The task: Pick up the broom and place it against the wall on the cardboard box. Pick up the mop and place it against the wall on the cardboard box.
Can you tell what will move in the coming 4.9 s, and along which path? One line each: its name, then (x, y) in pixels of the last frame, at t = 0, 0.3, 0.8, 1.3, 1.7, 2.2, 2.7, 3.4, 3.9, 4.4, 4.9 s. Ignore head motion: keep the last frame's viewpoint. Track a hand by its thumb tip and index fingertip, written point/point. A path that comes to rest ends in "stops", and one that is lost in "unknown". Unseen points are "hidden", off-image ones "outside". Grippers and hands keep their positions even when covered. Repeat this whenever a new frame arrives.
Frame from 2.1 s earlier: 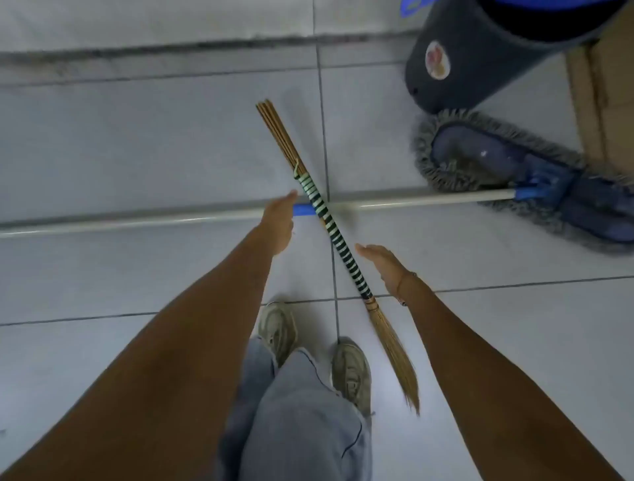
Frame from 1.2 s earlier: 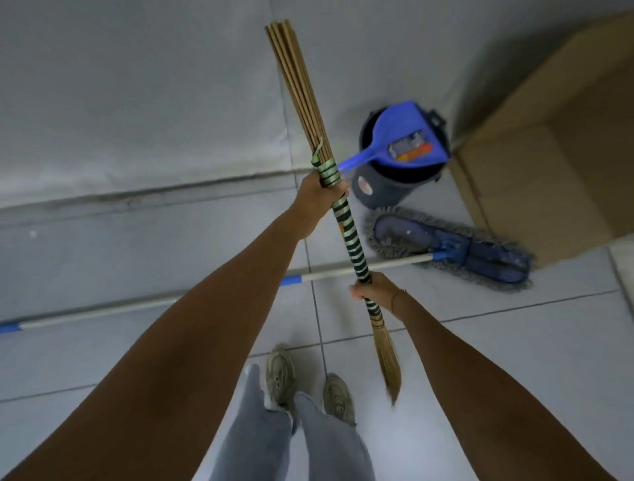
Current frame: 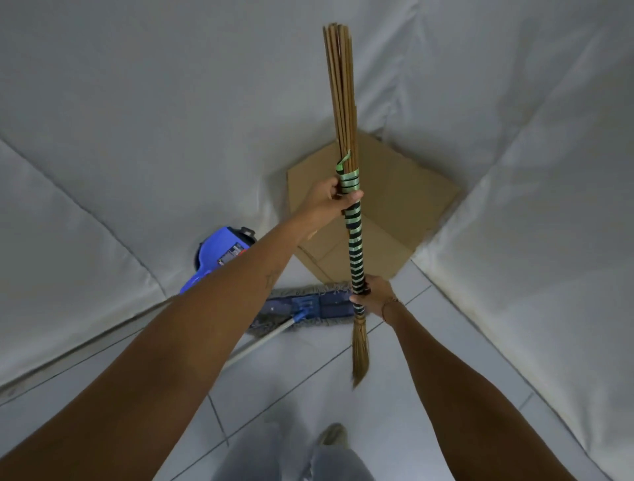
straw broom with green striped handle: (355, 236) (382, 202) (394, 149) (379, 136) (359, 152) (348, 160) (351, 161) (332, 221) stops
left hand: (360, 197)/(358, 188) (398, 161)/(391, 150) (411, 99)/(403, 94) (391, 91)/(387, 91) (371, 112)/(366, 109) (358, 127)/(351, 124) (348, 133)/(345, 136) (318, 247)/(293, 245) (235, 366)/(200, 380) (115, 467)/(83, 479) (22, 478)/outside
right hand: (349, 300)/(353, 291) (371, 258)/(376, 252) (386, 189)/(390, 185) (383, 155)/(383, 155) (361, 163)/(361, 163) (353, 163)/(352, 168) (364, 164)/(362, 167) (335, 232)/(330, 231) (237, 333)/(248, 330) (139, 410)/(170, 404) (79, 422)/(115, 419)

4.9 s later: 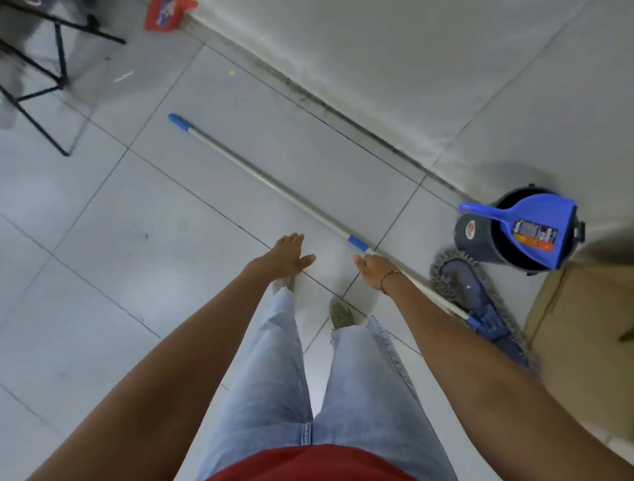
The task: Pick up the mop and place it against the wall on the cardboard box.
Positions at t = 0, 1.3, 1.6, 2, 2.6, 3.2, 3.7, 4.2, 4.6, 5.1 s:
blue flat mop with white pole: (359, 243) (362, 230) (391, 210) (468, 218) (615, 318) outside outside outside outside outside
left hand: (314, 253)/(298, 233) (306, 166)/(308, 172) (351, 76)/(353, 91) outside unknown
right hand: (357, 255)/(365, 274) (358, 232)/(364, 234) (381, 208)/(391, 215) (451, 218)/(463, 216) (608, 314)/(616, 314) outside outside outside outside outside

